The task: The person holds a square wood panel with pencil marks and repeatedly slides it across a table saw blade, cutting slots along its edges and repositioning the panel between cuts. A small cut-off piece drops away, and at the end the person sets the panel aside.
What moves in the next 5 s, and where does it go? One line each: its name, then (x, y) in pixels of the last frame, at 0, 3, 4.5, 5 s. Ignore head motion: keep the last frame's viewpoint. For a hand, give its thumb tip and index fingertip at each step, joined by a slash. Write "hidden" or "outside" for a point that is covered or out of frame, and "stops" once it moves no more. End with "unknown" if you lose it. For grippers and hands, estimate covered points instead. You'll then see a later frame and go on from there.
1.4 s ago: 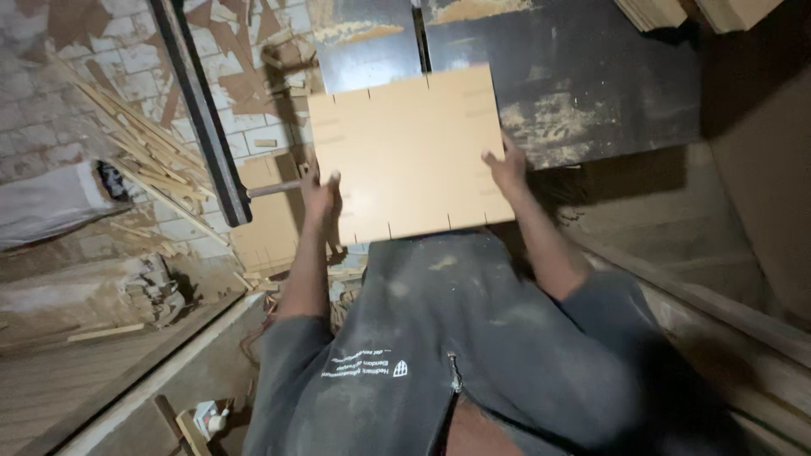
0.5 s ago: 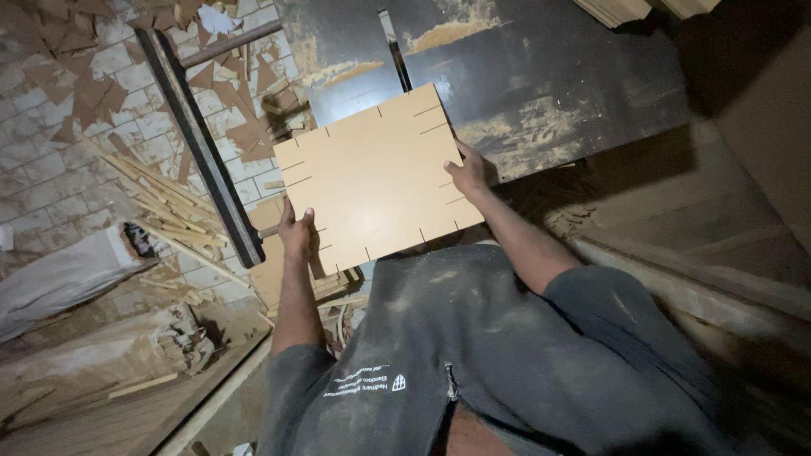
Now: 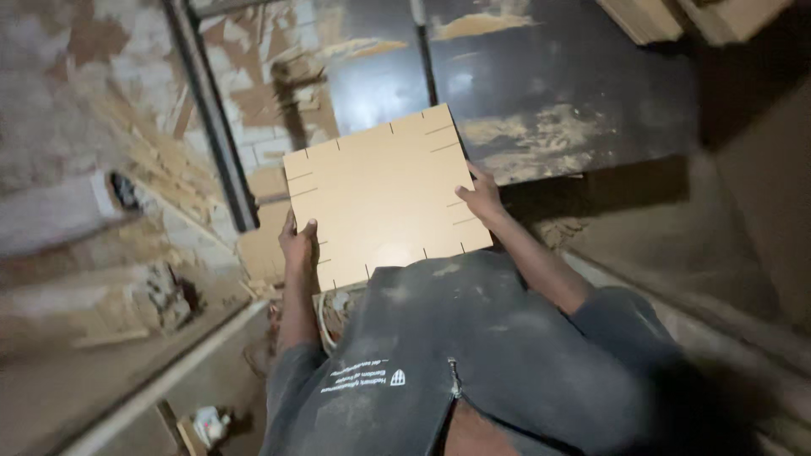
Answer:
square tan wood panel: (384, 199) (273, 219) stops
left hand: (316, 216)/(302, 197) (383, 265)/(378, 260) (362, 155)/(352, 132) (355, 172)/(340, 133)

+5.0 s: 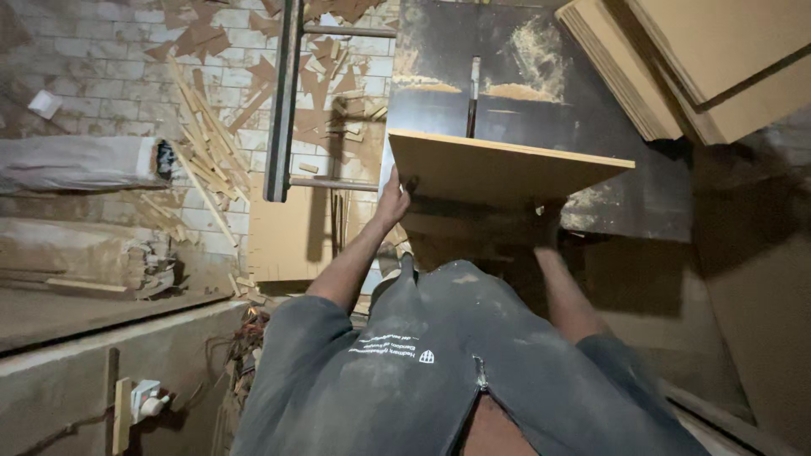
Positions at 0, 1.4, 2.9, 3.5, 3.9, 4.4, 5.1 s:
square tan wood panel: (494, 179) (499, 231) (516, 166) (499, 214) (493, 204) (498, 176) (472, 219)
left hand: (406, 182)/(406, 147) (446, 226)/(437, 202) (466, 165)/(455, 144) (445, 218)/(438, 197) (441, 209)/(437, 187) (447, 178)/(439, 156) (416, 221)/(410, 201)
right hand: (522, 184)/(548, 171) (540, 251)/(560, 230) (557, 187)/(580, 169) (544, 240)/(564, 219) (539, 227)/(559, 207) (541, 197)/(560, 176) (517, 244)/(534, 224)

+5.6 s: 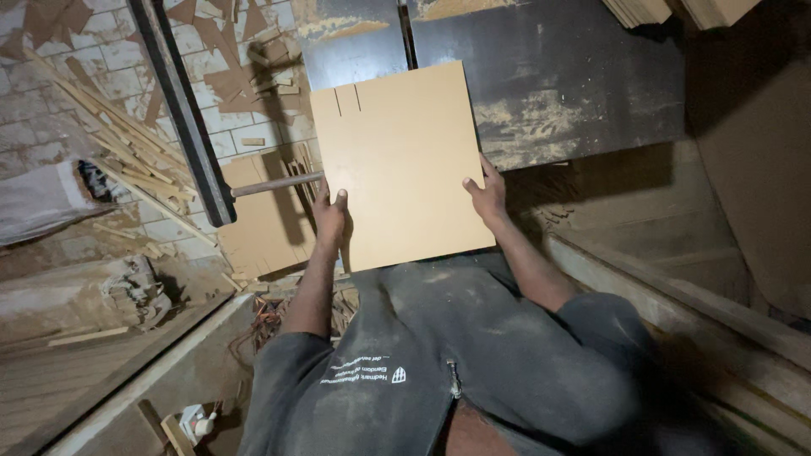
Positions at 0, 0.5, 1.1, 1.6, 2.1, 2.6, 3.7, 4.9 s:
square tan wood panel: (403, 166) (396, 129) (396, 176) (384, 165) (375, 126) (374, 180) (405, 101) (477, 156)
left hand: (346, 190)/(331, 167) (341, 152)/(322, 125) (339, 197)/(325, 175) (326, 189)/(310, 168) (320, 149)/(300, 126) (315, 200)/(293, 176) (341, 183)/(302, 157) (423, 187)/(402, 162)
right hand: (463, 178)/(474, 148) (454, 137)/(469, 106) (455, 183)/(467, 154) (443, 176)/(456, 148) (435, 133)/(448, 99) (432, 195)/(451, 161) (518, 112)/(510, 109) (538, 162)/(549, 134)

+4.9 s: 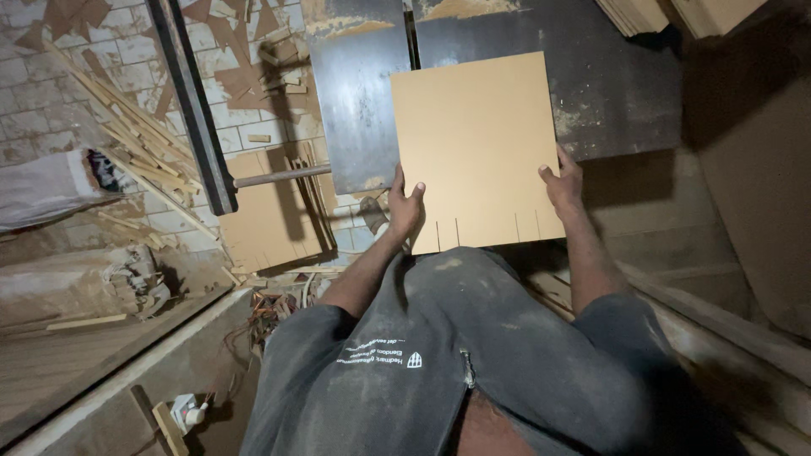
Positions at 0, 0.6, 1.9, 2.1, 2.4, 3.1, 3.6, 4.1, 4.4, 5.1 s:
square tan wood panel: (478, 153) (473, 120) (459, 142) (457, 126) (454, 109) (408, 167) (406, 152) (401, 116) (406, 161) (390, 169)
left hand: (423, 182)/(404, 157) (419, 148)/(406, 121) (405, 175)/(390, 148) (403, 157)/(389, 129) (401, 143)/(382, 114) (355, 201)/(341, 177) (353, 184)/(334, 159) (351, 151)/(332, 123) (350, 194)/(330, 171) (339, 203)/(322, 176)
right hand: (537, 161)/(549, 134) (535, 129)/(549, 101) (520, 154)/(531, 127) (518, 136)/(530, 110) (519, 126)/(533, 101) (470, 180)/(482, 155) (468, 163)/(481, 137) (466, 130)/(481, 101) (467, 172)/(479, 146) (452, 180)/(464, 154)

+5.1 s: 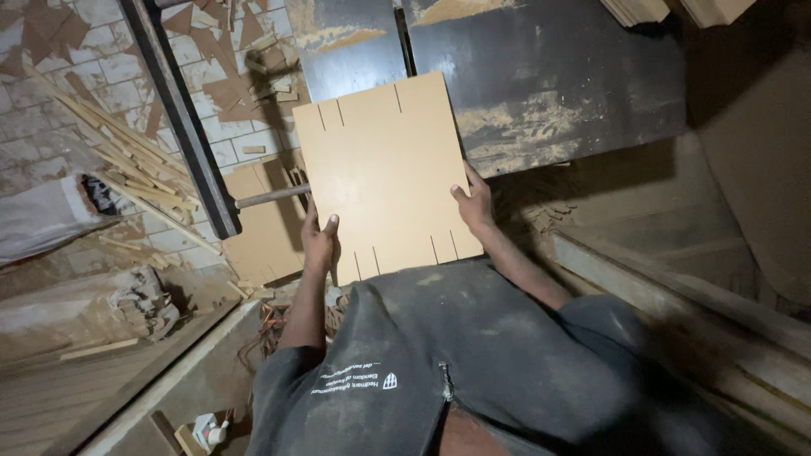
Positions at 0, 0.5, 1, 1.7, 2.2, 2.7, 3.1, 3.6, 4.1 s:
square tan wood panel: (388, 179) (384, 168) (376, 157) (378, 168) (378, 182) (402, 170) (429, 154) (480, 182) (487, 155)
left hand: (339, 218)/(319, 191) (334, 209)/(313, 183) (329, 197)/(308, 169) (382, 184)/(375, 179) (314, 179)/(274, 157) (314, 179)/(283, 156) (330, 191)/(306, 165) (412, 212)/(397, 186) (420, 189)/(402, 163)
right hand: (451, 185)/(461, 158) (449, 175)/(459, 147) (442, 164)/(454, 133) (427, 183)/(377, 165) (471, 171)/(438, 158) (478, 168)/(477, 158) (503, 165)/(513, 147) (547, 190)/(567, 166) (554, 158)/(573, 132)

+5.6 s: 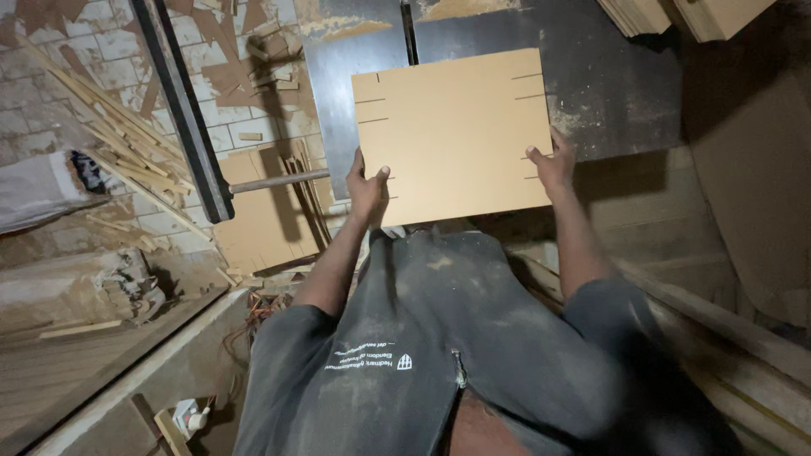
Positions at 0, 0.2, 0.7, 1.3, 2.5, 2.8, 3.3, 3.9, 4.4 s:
square tan wood panel: (455, 138) (450, 123) (421, 174) (400, 142) (363, 161) (360, 147) (352, 173) (363, 139) (456, 130)
left hand: (388, 169)/(375, 141) (386, 154)/(371, 125) (358, 204)/(345, 189) (335, 172)/(317, 144) (301, 192)/(279, 165) (297, 180)/(275, 153) (285, 204)/(263, 173) (371, 209)/(341, 223) (358, 130)/(336, 100)
right hand: (524, 144)/(544, 116) (521, 130)/(543, 101) (497, 180)/(509, 156) (475, 145)/(490, 117) (441, 161)/(456, 131) (438, 150)/(449, 121) (431, 182)/(444, 146) (464, 145)/(467, 136) (545, 112)/(549, 90)

